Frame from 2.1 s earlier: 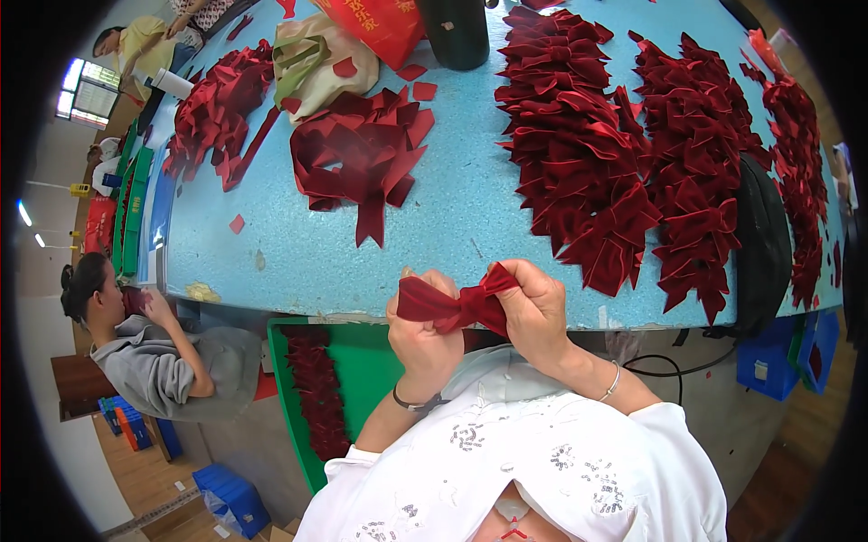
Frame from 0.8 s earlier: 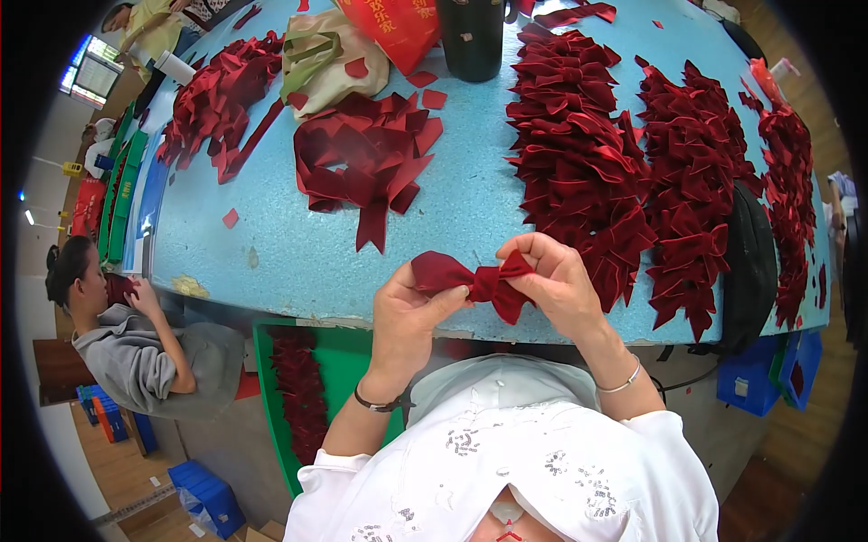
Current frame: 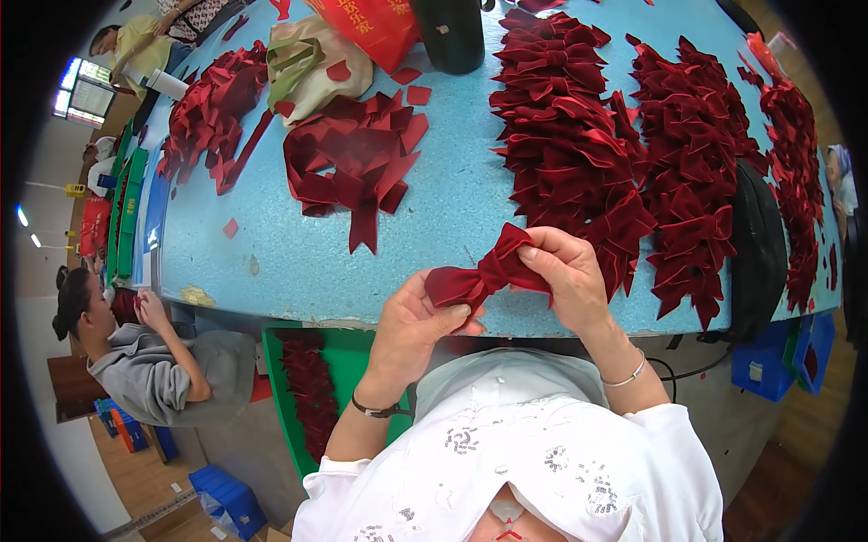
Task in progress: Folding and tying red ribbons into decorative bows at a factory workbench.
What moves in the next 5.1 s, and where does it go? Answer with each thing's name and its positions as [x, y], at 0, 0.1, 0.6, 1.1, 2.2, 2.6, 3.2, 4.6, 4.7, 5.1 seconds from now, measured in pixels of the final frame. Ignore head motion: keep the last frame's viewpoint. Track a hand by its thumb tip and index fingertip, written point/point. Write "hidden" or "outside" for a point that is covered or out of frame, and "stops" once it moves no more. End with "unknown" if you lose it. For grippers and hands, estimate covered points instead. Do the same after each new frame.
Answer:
dark red velvet ribbon bow: [490, 274] [488, 273] [469, 268] [478, 268] [484, 306] [484, 293] [488, 306] [488, 291] [490, 288] [498, 272]
left hand: [466, 310]/[461, 278] [464, 312]/[459, 278] [441, 301]/[432, 267] [442, 300]/[426, 266] [477, 318]/[487, 289] [487, 304]/[486, 279] [468, 286]/[476, 268] [499, 301]/[486, 314] [500, 300]/[486, 315] [508, 283]/[510, 282]
right hand: [528, 248]/[510, 240] [526, 246]/[509, 240] [530, 252]/[512, 244] [497, 278]/[489, 267] [499, 295]/[492, 288] [500, 281]/[494, 260] [497, 273]/[489, 257] [501, 257]/[506, 250] [501, 256]/[506, 250] [505, 242]/[511, 245]

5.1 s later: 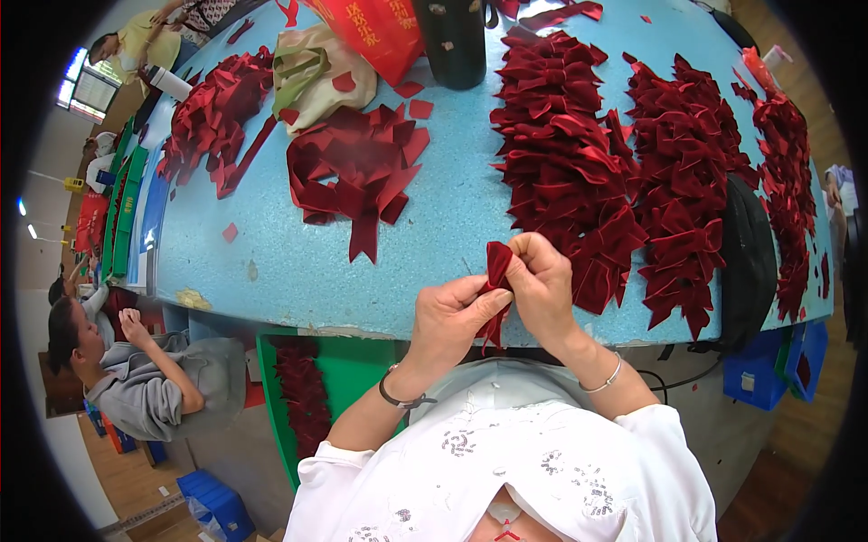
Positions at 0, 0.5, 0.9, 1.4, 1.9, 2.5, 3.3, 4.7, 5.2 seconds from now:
dark red velvet ribbon bow: [495, 285] [485, 278] [486, 289] [481, 300] [494, 293] [505, 298] [488, 304] [495, 304] [496, 317]
left hand: [504, 295]/[507, 295] [496, 299]/[493, 277] [478, 308]/[473, 291] [475, 309]/[479, 290] [480, 306]/[477, 278] [489, 321]/[495, 283] [477, 299]/[480, 280] [487, 306]/[489, 297] [491, 316]/[500, 296]
right hand: [502, 256]/[507, 259] [509, 277]/[500, 274] [507, 293]/[503, 292] [503, 298]/[502, 293] [520, 292]/[510, 291] [531, 281]/[518, 283] [511, 288]/[505, 283] [511, 283]/[507, 285] [507, 275]/[509, 265]

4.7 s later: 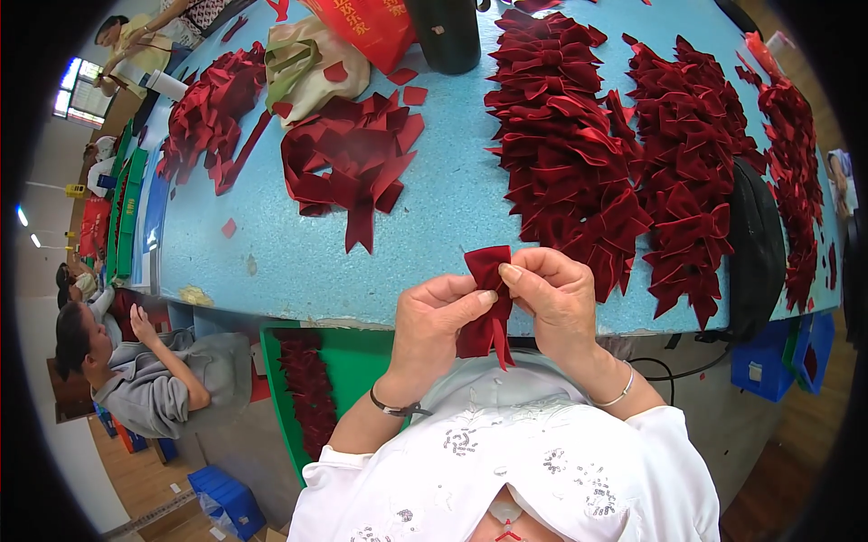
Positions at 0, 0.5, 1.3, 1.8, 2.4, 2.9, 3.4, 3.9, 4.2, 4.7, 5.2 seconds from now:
dark red velvet ribbon bow: [494, 291] [494, 305] [483, 295] [484, 294] [486, 293] [480, 294] [473, 294] [480, 300] stops
left hand: [485, 294]/[487, 284] [489, 304]/[499, 282] [468, 296]/[475, 285] [465, 304]/[477, 279] [479, 305]/[482, 283] [474, 298]/[477, 283] [478, 298]/[475, 286] [492, 308]/[488, 286] [490, 318]/[493, 289] [493, 318]/[492, 290] [495, 313]/[492, 290]
right hand: [509, 270]/[506, 271] [505, 261]/[507, 250] [512, 217]/[500, 235] [506, 285]/[496, 284] [506, 291]/[506, 278] [501, 304]/[513, 294] [499, 291]/[509, 286] [497, 299]/[501, 291] [506, 297]/[506, 290] [504, 301]/[503, 293] [504, 306]/[501, 297]

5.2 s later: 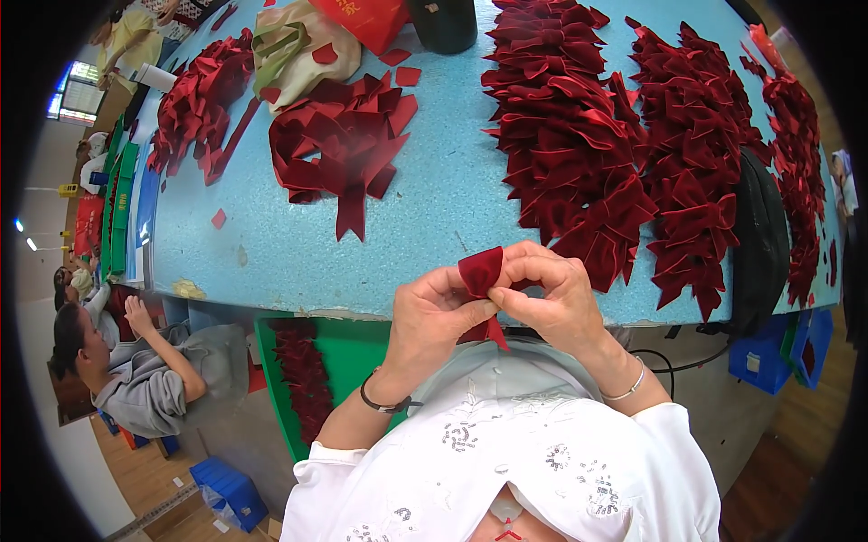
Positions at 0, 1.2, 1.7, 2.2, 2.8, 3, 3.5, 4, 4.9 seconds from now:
dark red velvet ribbon bow: [481, 290] [487, 291] [485, 286] [491, 295] [494, 286] [493, 284] [499, 280] [475, 289] [497, 290]
left hand: [493, 302]/[489, 277] [491, 302]/[492, 277] [484, 293]/[486, 270] [493, 307]/[497, 285] [492, 303]/[492, 281] [482, 299]/[487, 273] [452, 278]/[452, 250] [463, 256]/[463, 238] [485, 280]/[480, 256]
right hand: [502, 294]/[499, 285] [506, 290]/[506, 285] [513, 281]/[512, 269] [500, 278]/[497, 269] [506, 247]/[500, 242] [507, 247]/[500, 245] [536, 260]/[534, 252] [504, 305]/[503, 289] [502, 279]/[497, 261]

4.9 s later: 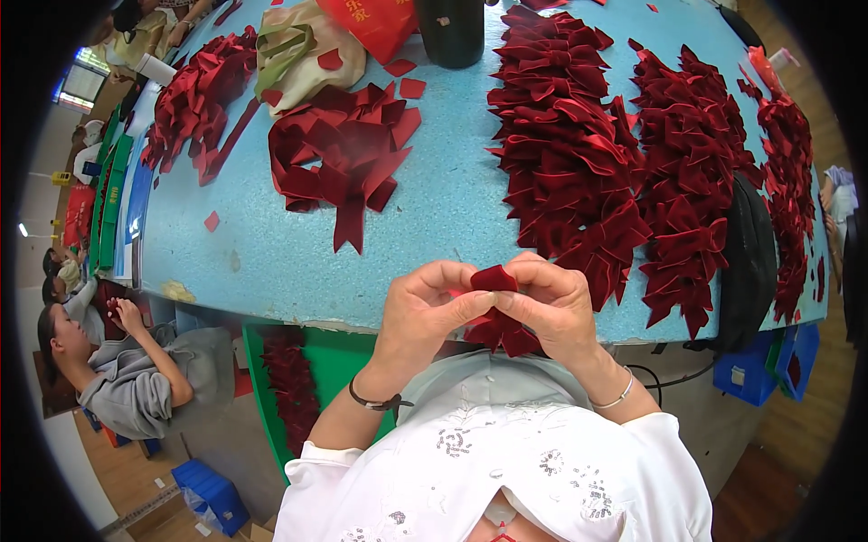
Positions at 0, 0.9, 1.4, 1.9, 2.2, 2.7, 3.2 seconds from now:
dark red velvet ribbon bow: [496, 309] [491, 328] [500, 323] [505, 316] [495, 311] [490, 314] [507, 305]
left hand: [485, 299]/[480, 275] [472, 300]/[478, 292] [471, 292]/[475, 283] [496, 296]/[491, 294] [479, 283]/[481, 278] [473, 277]/[481, 271] [494, 275]/[498, 269]
right hand: [502, 299]/[498, 281] [504, 303]/[504, 287] [542, 301]/[534, 297] [530, 291]/[529, 286] [523, 286]/[524, 270] [512, 292]/[503, 262] [513, 279]/[513, 261]

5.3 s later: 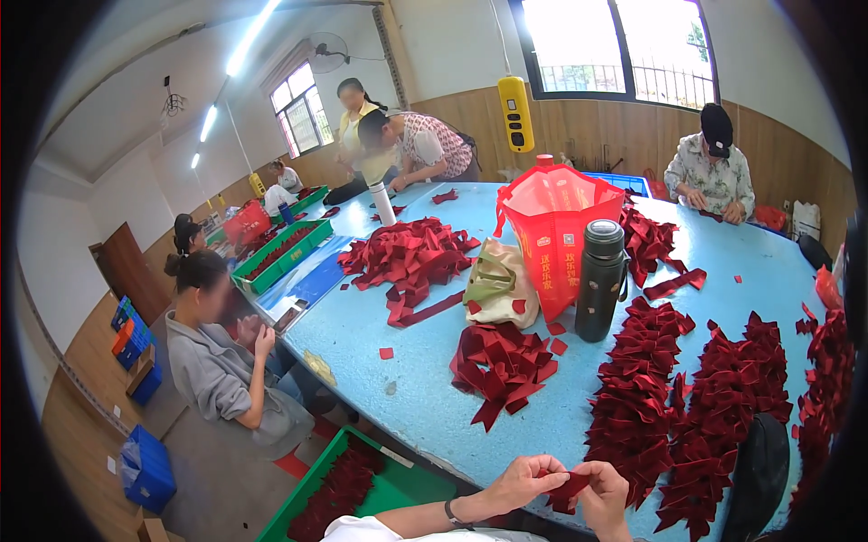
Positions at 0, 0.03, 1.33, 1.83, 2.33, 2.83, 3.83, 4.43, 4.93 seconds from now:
dark red velvet ribbon bow: [568, 488] [568, 488] [570, 483] [564, 472] [557, 477] [557, 469] [553, 472] [555, 473] [555, 479]
left hand: [564, 476]/[564, 478] [564, 476]/[564, 478] [567, 471]/[563, 470] [557, 456]/[557, 459] [557, 455]/[556, 437] [562, 478]/[566, 461] [555, 475]/[560, 469] [558, 478]/[563, 470] [558, 485]/[564, 475]
right hand: [577, 484]/[577, 473] [578, 483]/[577, 472] [579, 484]/[580, 475] [586, 469]/[589, 458] [579, 476]/[575, 476] [584, 468]/[579, 462] [575, 473]/[571, 474] [570, 481]/[569, 479] [575, 481]/[579, 477]

